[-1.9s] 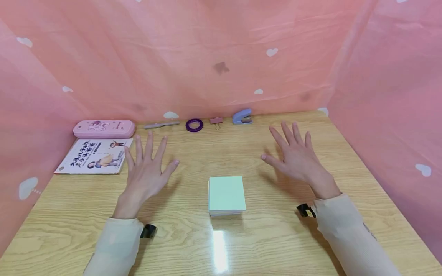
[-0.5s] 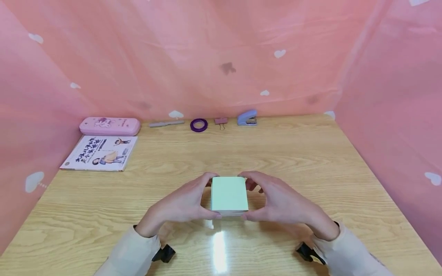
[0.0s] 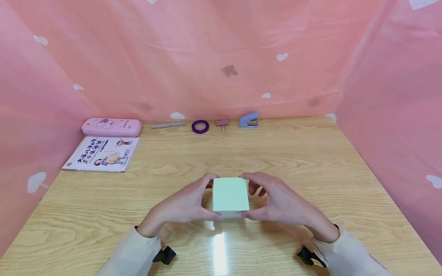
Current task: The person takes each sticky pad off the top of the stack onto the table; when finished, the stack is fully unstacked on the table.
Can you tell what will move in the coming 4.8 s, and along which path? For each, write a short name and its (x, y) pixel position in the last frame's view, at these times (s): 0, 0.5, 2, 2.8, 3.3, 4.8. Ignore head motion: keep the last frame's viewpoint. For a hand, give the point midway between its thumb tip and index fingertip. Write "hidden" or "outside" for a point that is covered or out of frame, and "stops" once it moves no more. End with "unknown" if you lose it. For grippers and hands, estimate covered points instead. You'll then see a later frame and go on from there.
green sticky note pad: (231, 194) (235, 184) (198, 144) stops
right hand: (246, 197) (252, 183) (212, 145) (240, 156) (249, 190) (246, 199)

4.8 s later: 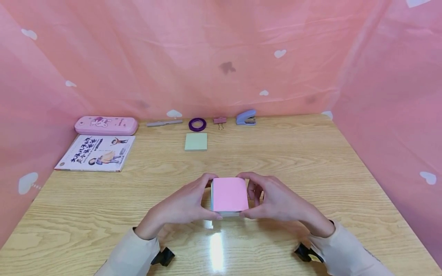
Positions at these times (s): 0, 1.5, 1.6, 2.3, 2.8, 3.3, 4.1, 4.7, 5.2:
pink sticky note pad: (231, 194) (225, 145) (224, 146) (221, 144) stops
right hand: (245, 198) (238, 145) (237, 146) (234, 146) (233, 144) (239, 138) (253, 180) (244, 199) (245, 198)

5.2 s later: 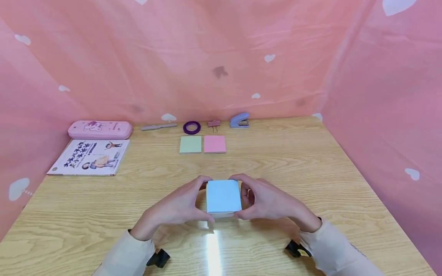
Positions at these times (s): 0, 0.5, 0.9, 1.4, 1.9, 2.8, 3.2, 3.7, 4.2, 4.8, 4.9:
blue sticky note pad: (224, 195) (227, 196) (231, 196) (238, 174) (244, 153) (239, 145) stops
right hand: (239, 198) (241, 200) (244, 199) (252, 177) (257, 155) (251, 147) (249, 145) (250, 145) (251, 142) (250, 168) (249, 176)

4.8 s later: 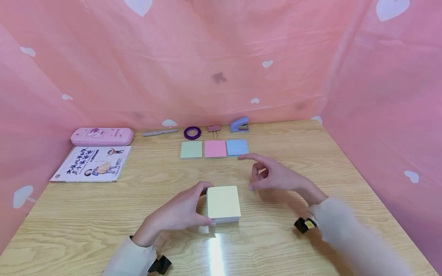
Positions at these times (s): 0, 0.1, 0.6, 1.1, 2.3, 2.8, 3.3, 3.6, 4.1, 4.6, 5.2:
yellow sticky note pad: (223, 202) (223, 202) (223, 202) (227, 199) (257, 161) (266, 152) (265, 148) (262, 147) stops
right hand: (250, 173) (249, 181) (241, 203) (240, 203) (271, 162) (279, 152) (278, 149) (275, 148) (273, 148) (273, 147) (269, 150)

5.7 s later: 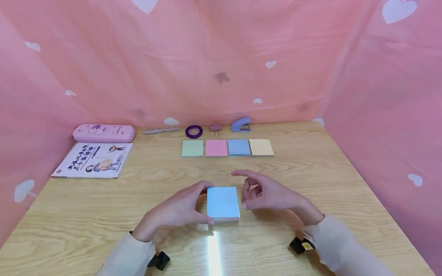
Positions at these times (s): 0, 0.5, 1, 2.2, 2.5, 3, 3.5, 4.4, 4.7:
blue sticky note pad: (223, 202) (223, 201) (225, 201) (241, 187) (260, 171) (268, 168) stops
right hand: (244, 190) (236, 203) (237, 202) (255, 188) (272, 172) (280, 169) stops

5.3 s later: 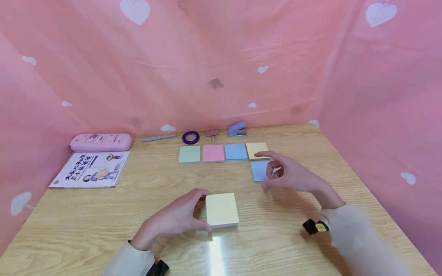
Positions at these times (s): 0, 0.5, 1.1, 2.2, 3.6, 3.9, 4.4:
yellow sticky note pad: (222, 209) (222, 209) (222, 209) (240, 172) stops
right hand: (265, 172) (239, 207) (236, 211) (252, 172) (253, 173) (252, 172) (242, 204)

